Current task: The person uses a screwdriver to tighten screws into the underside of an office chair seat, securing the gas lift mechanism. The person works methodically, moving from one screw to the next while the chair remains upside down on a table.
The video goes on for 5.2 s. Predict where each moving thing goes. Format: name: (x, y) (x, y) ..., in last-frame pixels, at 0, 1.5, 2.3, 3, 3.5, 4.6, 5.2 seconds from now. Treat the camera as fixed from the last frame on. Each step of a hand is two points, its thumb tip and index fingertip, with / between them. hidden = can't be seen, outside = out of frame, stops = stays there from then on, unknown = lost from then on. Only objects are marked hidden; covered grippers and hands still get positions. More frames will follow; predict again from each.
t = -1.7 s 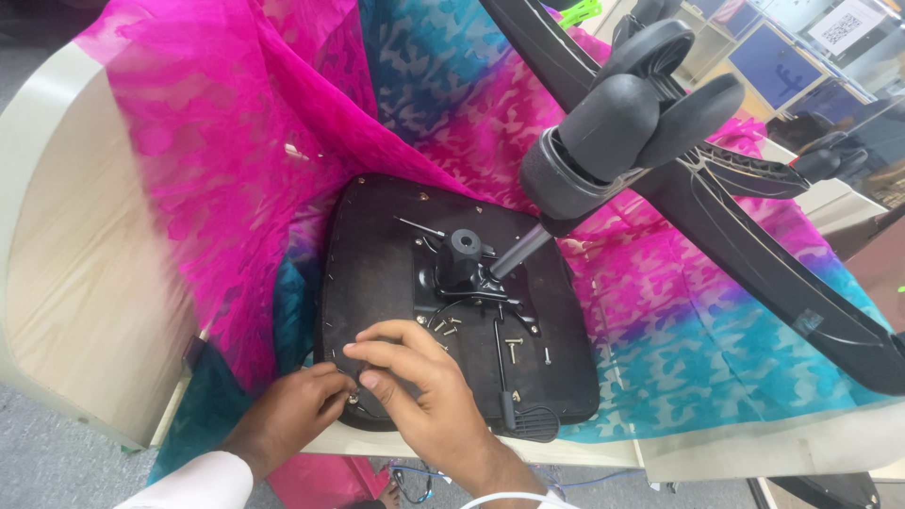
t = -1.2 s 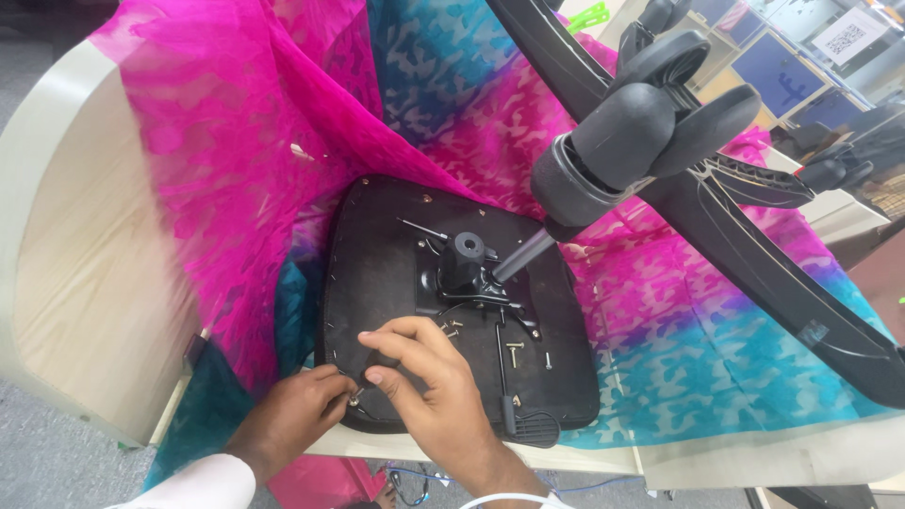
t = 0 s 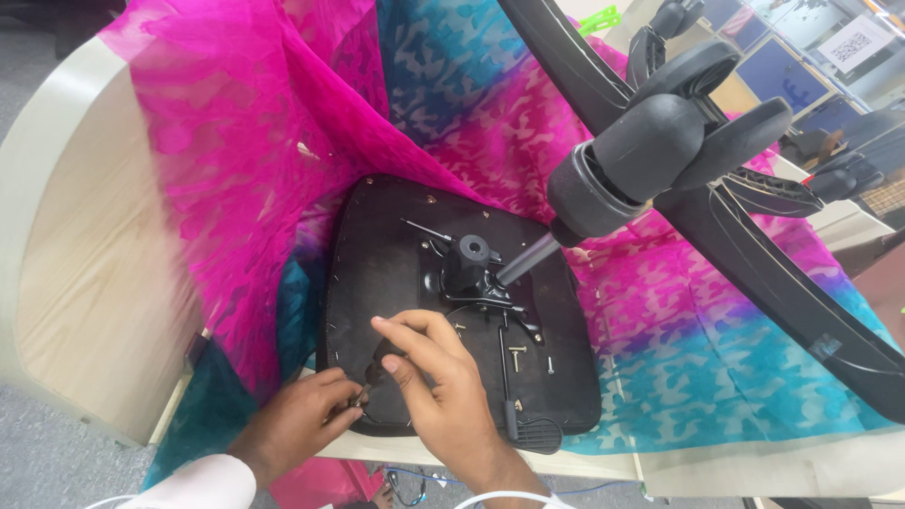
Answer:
black-handled screwdriver: (378, 365) (380, 365) (363, 368) (361, 367) (356, 374) (363, 368) (352, 370)
right hand: (386, 362)/(377, 327) (373, 371)/(370, 342) (371, 376)/(356, 338) (366, 382)/(351, 346) (361, 376)/(340, 346) (371, 362)/(357, 337) (356, 374)/(341, 342)

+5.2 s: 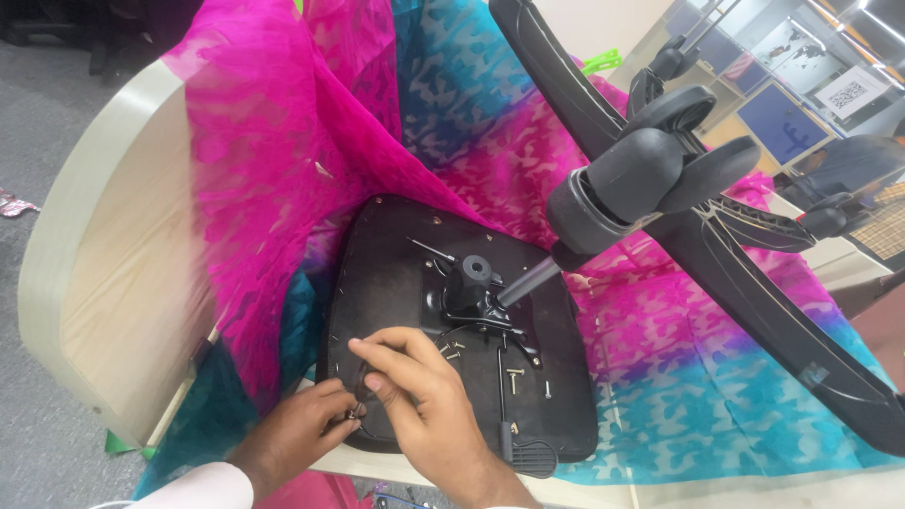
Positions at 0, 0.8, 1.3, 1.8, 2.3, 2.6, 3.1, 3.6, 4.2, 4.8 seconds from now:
right hand: (367, 381)/(354, 350) (367, 378)/(365, 354) (381, 374)/(365, 348) (363, 376)/(358, 353) (359, 371)/(348, 334) (361, 365)/(351, 337) (359, 367)/(358, 343) (370, 363)/(368, 339) (383, 360)/(380, 334) (373, 364)/(368, 319)

